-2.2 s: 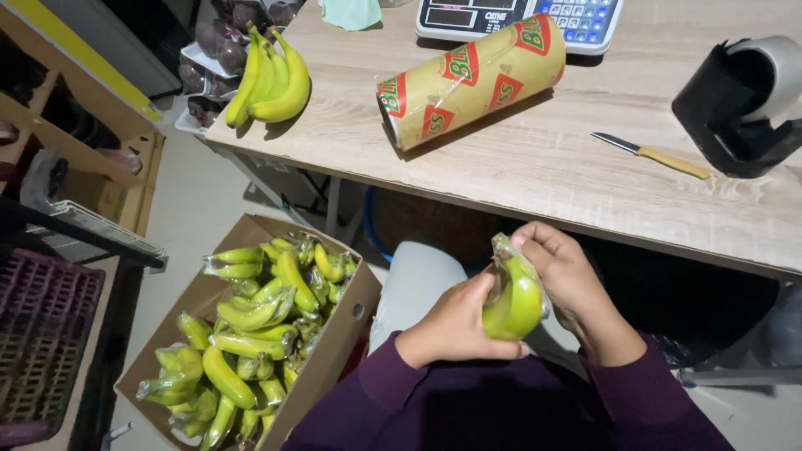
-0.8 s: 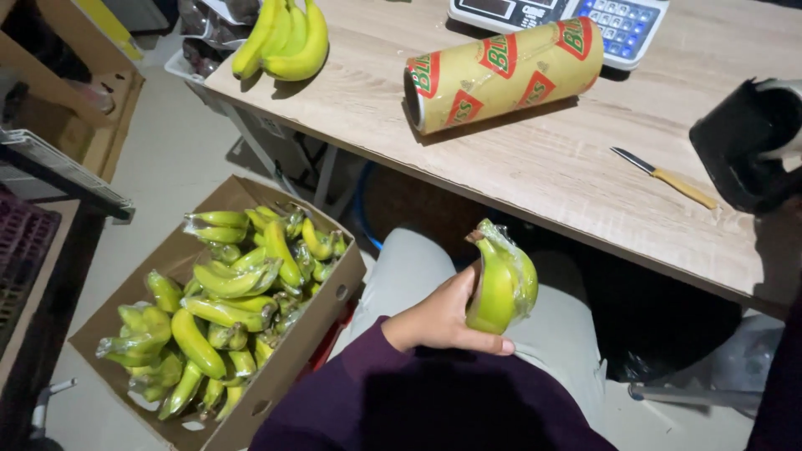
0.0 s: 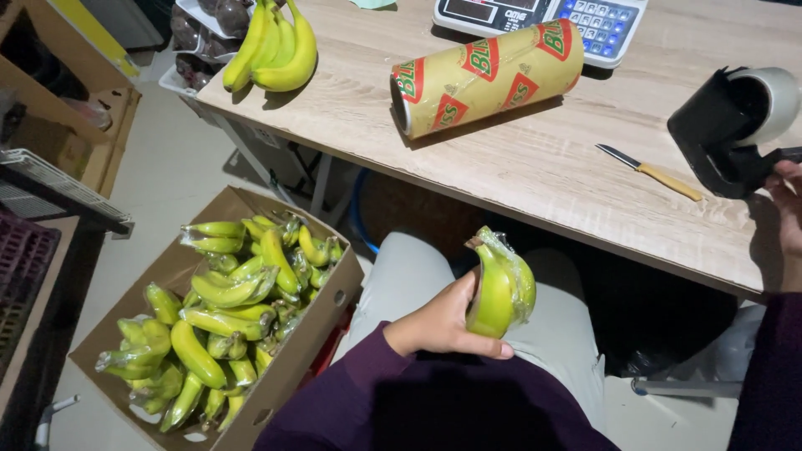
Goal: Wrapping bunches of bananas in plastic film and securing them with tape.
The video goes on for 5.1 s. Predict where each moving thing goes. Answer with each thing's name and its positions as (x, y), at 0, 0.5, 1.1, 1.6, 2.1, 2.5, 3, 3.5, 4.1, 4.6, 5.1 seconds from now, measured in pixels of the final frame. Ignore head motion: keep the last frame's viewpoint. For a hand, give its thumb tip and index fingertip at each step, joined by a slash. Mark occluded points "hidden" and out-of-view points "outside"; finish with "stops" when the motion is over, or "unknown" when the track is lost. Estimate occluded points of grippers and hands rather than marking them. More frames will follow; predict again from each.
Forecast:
small wrapped green banana bunch: (503, 287) (498, 288) (513, 306) (513, 319) (522, 354) (515, 340) (496, 308) (501, 308) (506, 310) (504, 310) (501, 313)
left hand: (508, 351)/(514, 279) (504, 354)/(511, 277) (513, 372)/(529, 294) (508, 381)/(528, 310) (495, 418)/(545, 353) (489, 407)/(509, 349) (487, 382)/(518, 268) (502, 372)/(498, 304) (505, 375)/(510, 298) (501, 377)/(509, 299) (497, 379)/(498, 308)
right hand: (758, 188)/(786, 168) (786, 176)/(789, 190) (586, 292)/(613, 312) (525, 294)/(579, 286) (574, 317)/(519, 297) (511, 299)/(496, 281) (707, 164)/(728, 157) (783, 120)/(786, 127) outside (773, 163)/(764, 177) (761, 189)/(761, 218)

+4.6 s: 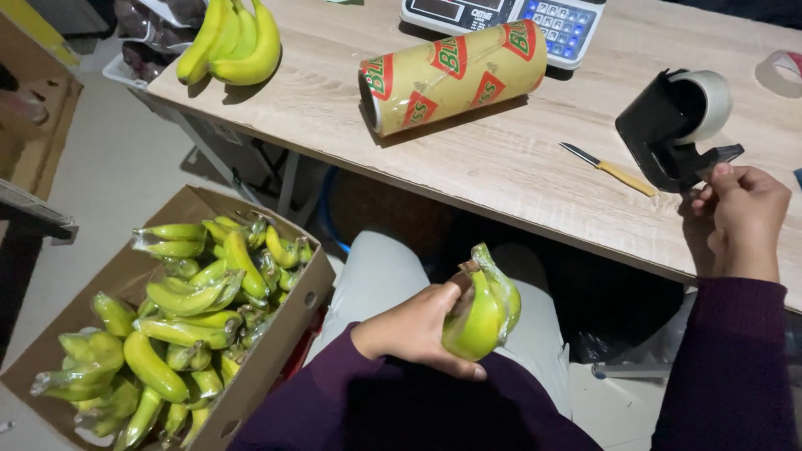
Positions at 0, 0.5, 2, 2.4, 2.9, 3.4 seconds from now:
small wrapped green banana bunch: (482, 308) (480, 310) (465, 288) (467, 299) (472, 320) (479, 332)
left hand: (482, 376)/(486, 297) (478, 378)/(476, 306) (472, 332)/(472, 253) (470, 347)/(476, 267) (473, 369)/(490, 283) (480, 384)/(498, 299)
right hand: (719, 163)/(712, 176) (709, 187)/(710, 213) (507, 271)/(529, 262) (505, 294)/(533, 236) (526, 291)/(530, 292) (525, 291)/(541, 258)

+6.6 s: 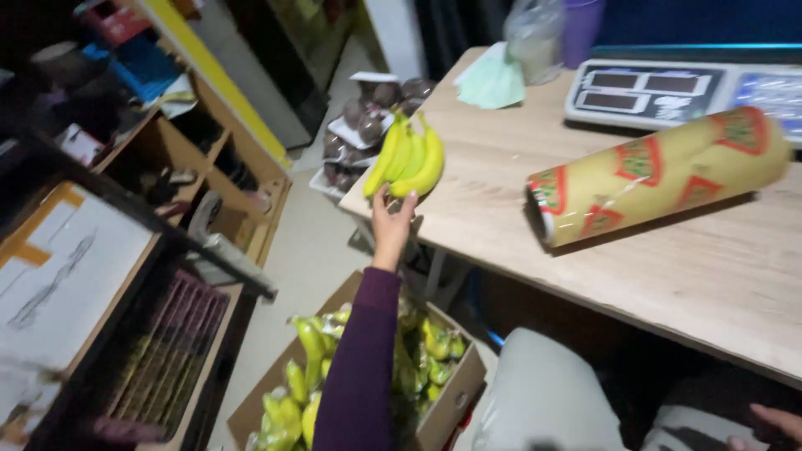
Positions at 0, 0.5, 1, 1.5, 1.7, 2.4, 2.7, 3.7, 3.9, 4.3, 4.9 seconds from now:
pair of yellow and green bananas: (419, 160) (431, 183) outside outside outside outside outside (691, 150) (705, 173) (714, 203) (691, 158)
roll of plastic film: (654, 175) (654, 175) (654, 175) (641, 198) (638, 220) (647, 215) (650, 216) (680, 230) (685, 226) (683, 231) (665, 226)
left hand: (407, 198)/(384, 190) (407, 227)/(392, 215) (649, 348)/(568, 271) (563, 217)/(554, 193) (547, 222)/(548, 207) (666, 175)/(654, 183) (658, 169)/(653, 179) (718, 157)/(721, 153) (729, 139)/(732, 131) (732, 116)/(730, 109) (730, 105)/(736, 111)
right hand: (732, 436)/(754, 403) (738, 437)/(734, 422) outside outside outside outside outside (679, 146)/(663, 147) (663, 165)/(640, 161) (665, 187)/(641, 178) (707, 242)/outside

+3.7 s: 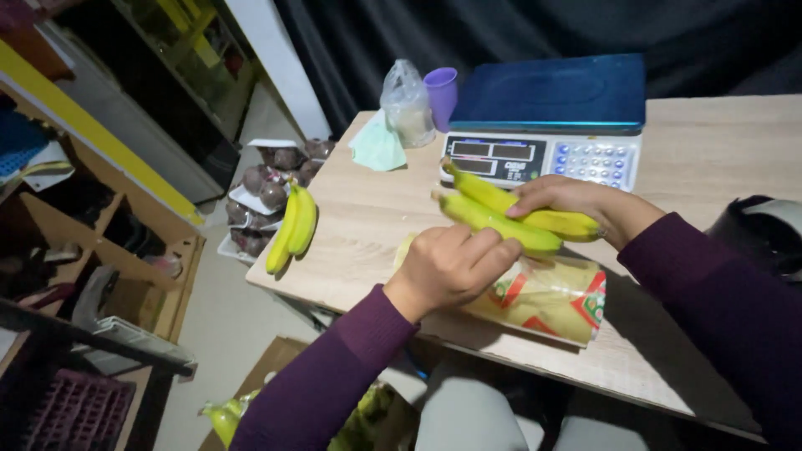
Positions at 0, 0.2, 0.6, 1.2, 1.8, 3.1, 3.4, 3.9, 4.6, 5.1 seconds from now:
pair of yellow and green bananas: (516, 219) (527, 239) (536, 262) (504, 237) stops
roll of plastic film: (514, 291) (514, 289) (514, 292) (502, 275) stops
left hand: (506, 250)/(511, 242) (504, 242)/(510, 231) (499, 228)/(503, 217) (502, 214)/(509, 216) (499, 219)/(505, 227) (432, 228)/(433, 230) (430, 216)/(437, 226) (433, 190)/(436, 192) (430, 199)/(437, 208) (432, 194)/(438, 204)
right hand: (508, 216)/(501, 214) (498, 233)/(485, 227) (503, 251)/(488, 242) (518, 311)/(570, 273) (626, 277)/(643, 283) (613, 170)/(620, 178) (607, 174)/(617, 185) (602, 177)/(610, 184) (583, 222)/(577, 218) (595, 186)/(572, 215)

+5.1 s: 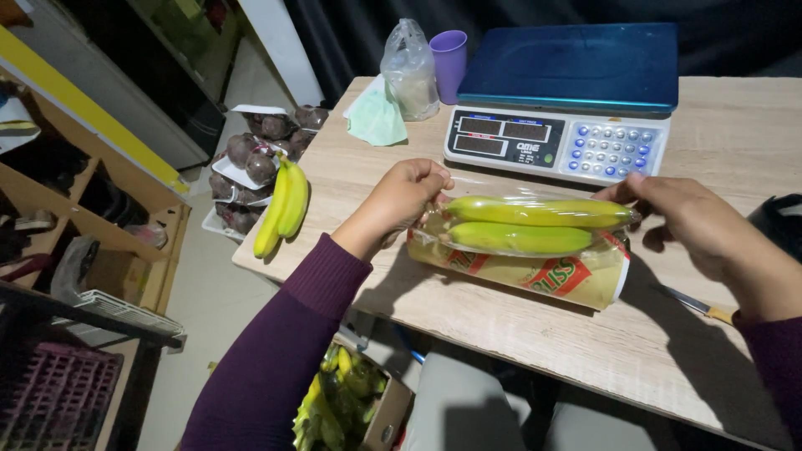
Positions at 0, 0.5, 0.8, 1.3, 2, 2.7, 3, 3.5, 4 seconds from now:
pair of yellow and green bananas: (529, 224) (510, 222) (512, 218) (510, 218) (527, 216) (559, 201) (558, 193) (529, 214) (524, 219)
small yellow-handled knife: (717, 313) (717, 313) (717, 313) (717, 313) (717, 313) (717, 313) (717, 313) (706, 303) (722, 283)
left hand: (444, 176)/(450, 188) (447, 172)/(455, 183) (461, 182)/(466, 187) (444, 180)/(456, 177) (440, 221)/(429, 167) (542, 254)/(549, 156) (544, 217)/(535, 170) (524, 192)/(534, 218) (514, 188)/(523, 221)
right hand: (629, 175)/(596, 204) (539, 284)/(540, 175) (553, 261)/(537, 170) (546, 263)/(537, 176) (574, 221)/(520, 187) (599, 149)/(540, 182) (644, 153)/(580, 172) (706, 320)/(704, 297) (715, 313)/(712, 289)

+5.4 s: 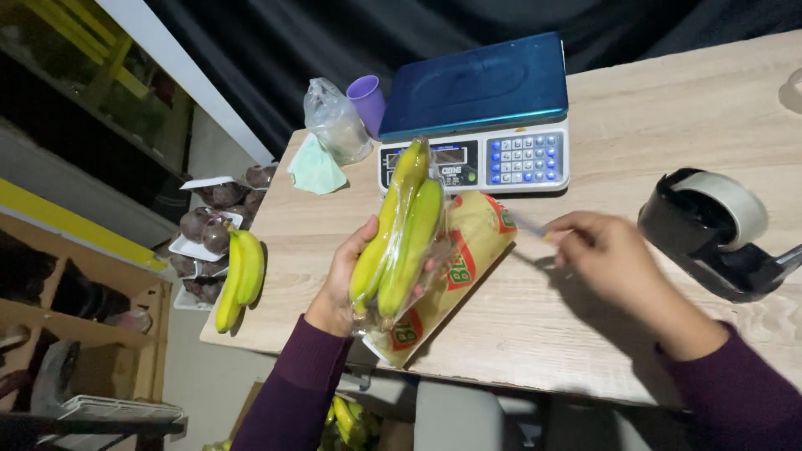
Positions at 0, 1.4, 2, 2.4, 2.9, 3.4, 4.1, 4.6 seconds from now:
pair of yellow and green bananas: (401, 236) (361, 225) (472, 374) (506, 435) outside outside outside outside
small yellow-handled knife: (549, 234) (487, 326) (643, 304) stops
left hand: (379, 220)/(424, 236) (333, 214)/(396, 214) (439, 344)/(509, 363) (481, 449)/(508, 413) outside outside/(517, 415) (408, 441)/(452, 443) (378, 419)/(422, 400)
right hand: (563, 237)/(550, 229) (513, 334)/(484, 318) (564, 339)/(505, 326) (563, 320)/(536, 319) (542, 377)/(522, 394) (529, 378)/(528, 395) outside (503, 442)/outside

